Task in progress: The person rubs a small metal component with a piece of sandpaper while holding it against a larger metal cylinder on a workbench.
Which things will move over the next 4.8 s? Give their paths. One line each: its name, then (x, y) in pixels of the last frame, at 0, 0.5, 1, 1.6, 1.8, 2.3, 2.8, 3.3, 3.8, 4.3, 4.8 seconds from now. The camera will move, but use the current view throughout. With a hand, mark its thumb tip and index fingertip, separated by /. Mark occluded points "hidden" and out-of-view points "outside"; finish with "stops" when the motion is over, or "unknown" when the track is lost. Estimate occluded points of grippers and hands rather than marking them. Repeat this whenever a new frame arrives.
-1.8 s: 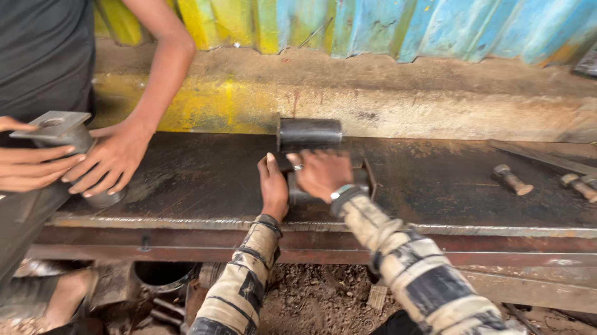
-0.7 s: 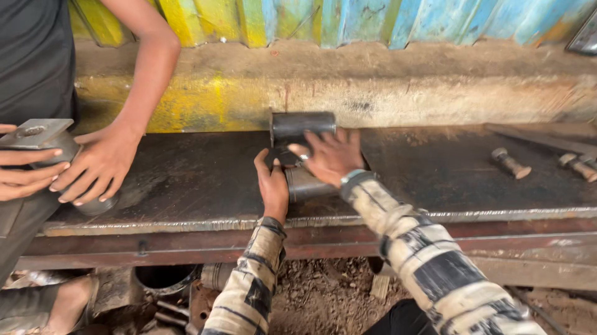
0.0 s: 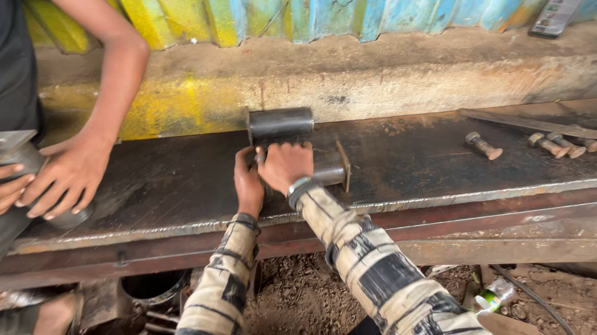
right hand: (259, 150)/(274, 160) (256, 146)/(267, 155) (257, 147)/(264, 151) (247, 154)/(265, 158) (244, 140)/(261, 153) (244, 135)/(258, 145) (248, 146)/(268, 158) (257, 152)/(271, 154) (247, 140)/(274, 150) (248, 145)/(275, 157) (247, 138)/(272, 152)

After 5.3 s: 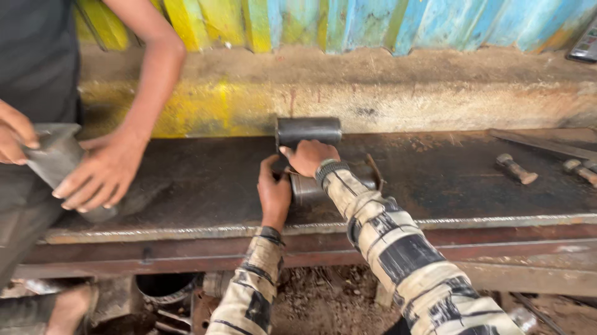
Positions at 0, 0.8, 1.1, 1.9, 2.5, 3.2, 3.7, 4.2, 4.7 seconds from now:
shiny steel cylinder with rusty flange: (328, 181) (341, 182) (340, 183) (339, 181) (342, 183) (340, 182) (340, 182) (340, 182) (336, 186)
left hand: (286, 170)/(276, 156) (266, 166)/(256, 156) (261, 165)/(253, 156) (247, 160)/(250, 154) (235, 167)/(247, 156) (236, 164)/(245, 153) (239, 164)/(248, 152) (248, 161)/(254, 151) (278, 157)/(285, 151)
right hand: (278, 145)/(301, 158) (273, 155)/(298, 171) (271, 156)/(298, 175) (270, 147)/(295, 168) (263, 170)/(287, 175) (269, 144)/(296, 162) (279, 146)/(305, 167) (284, 150)/(305, 155) (292, 161)/(306, 166)

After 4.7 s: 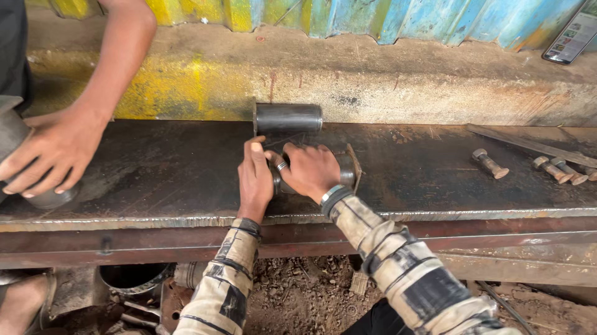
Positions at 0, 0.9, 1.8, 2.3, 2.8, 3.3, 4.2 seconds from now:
shiny steel cylinder with rusty flange: (315, 175) (317, 170) (303, 171) (304, 175) (303, 174) (311, 171) (298, 168)
left hand: (255, 144)/(263, 138) (259, 145)/(257, 131) (250, 141)/(240, 125) (250, 142)/(235, 130) (254, 142)/(239, 129) (256, 141)/(243, 130) (254, 138)/(244, 126)
right hand: (270, 148)/(286, 154) (272, 147)/(293, 155) (268, 144)/(287, 159) (263, 147)/(289, 157) (262, 140)/(286, 154) (277, 141)/(297, 147) (267, 143)/(274, 115)

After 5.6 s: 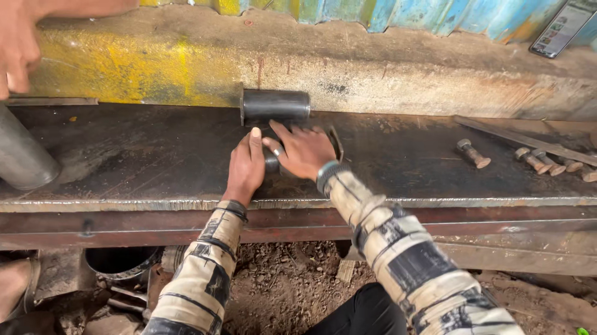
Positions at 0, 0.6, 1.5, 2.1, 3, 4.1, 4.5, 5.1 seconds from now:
piece of sandpaper: hidden hidden hidden hidden hidden (337, 212) (324, 194) (323, 193)
left hand: (256, 130)/(262, 137) (255, 129)/(258, 136) (276, 138)/(269, 131) (269, 128)/(272, 130) (268, 122)/(267, 125) (317, 210)/(308, 210) (303, 192)/(306, 189) (295, 181)/(294, 177)
right hand: (267, 143)/(272, 120) (272, 113)/(293, 129) (268, 138)/(278, 112) (272, 127)/(283, 98) (277, 176)/(291, 133) (348, 199)/(349, 193) (339, 206)/(342, 195) (341, 188)/(342, 181)

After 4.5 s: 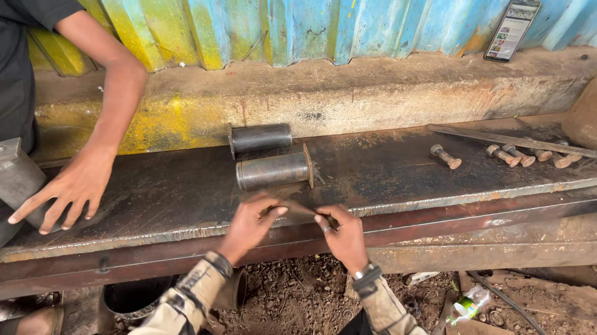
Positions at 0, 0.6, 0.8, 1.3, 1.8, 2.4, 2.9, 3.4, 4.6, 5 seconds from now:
shiny steel cylinder with rusty flange: (274, 170) (274, 170) (274, 171) (280, 176) (277, 179) (275, 173) (285, 183) (278, 177) stops
piece of sandpaper: (300, 210) (300, 209) (305, 199) (299, 209) (303, 198) (294, 192) (276, 187) (286, 198) (276, 191) (285, 194)
left hand: (280, 209)/(284, 207) (274, 201)/(274, 198) (266, 150)/(259, 156) (271, 157)/(257, 177) (272, 157)/(258, 178) (273, 160)/(259, 177) (267, 156)/(262, 170) (265, 153)/(260, 174) (260, 146)/(255, 171) (259, 143)/(259, 168)
right hand: (316, 219)/(318, 210) (315, 203)/(315, 196) (316, 189)/(314, 183) (312, 201)/(315, 193) (302, 189)/(305, 178) (298, 188)/(291, 163) (288, 186)/(295, 165) (296, 187)/(298, 162) (294, 190)/(289, 163) (300, 192)/(292, 163)

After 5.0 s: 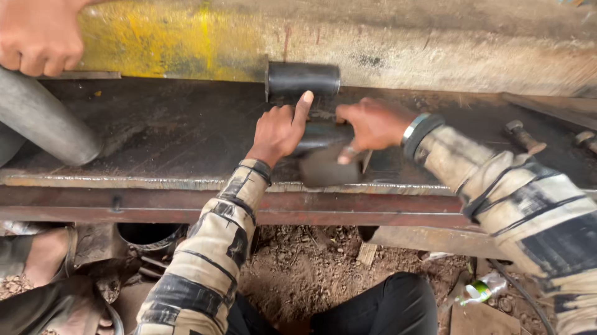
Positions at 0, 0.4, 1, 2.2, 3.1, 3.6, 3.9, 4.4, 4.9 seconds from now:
shiny steel cylinder with rusty flange: (319, 139) (321, 136) (332, 150) (316, 147) (325, 146) (316, 145) (319, 148) stops
piece of sandpaper: (328, 167) (310, 157) (309, 157) (319, 165) (307, 130) (351, 157) (349, 167) (359, 162) (338, 178)
left hand: (306, 99)/(296, 128) (306, 99)/(296, 126) (322, 102)/(304, 125) (337, 128)/(295, 136) (312, 114)/(295, 99) (350, 194)/(354, 132) (332, 201)/(354, 158) (355, 179)/(349, 137) (318, 187)/(344, 161)
right hand: (349, 168)/(341, 129) (336, 159)/(346, 125) (334, 163)/(346, 130) (326, 149)/(339, 130) (351, 93)/(345, 97) (363, 102)/(349, 110) (384, 123)/(361, 115) (381, 123)/(360, 117) (376, 125)/(360, 117)

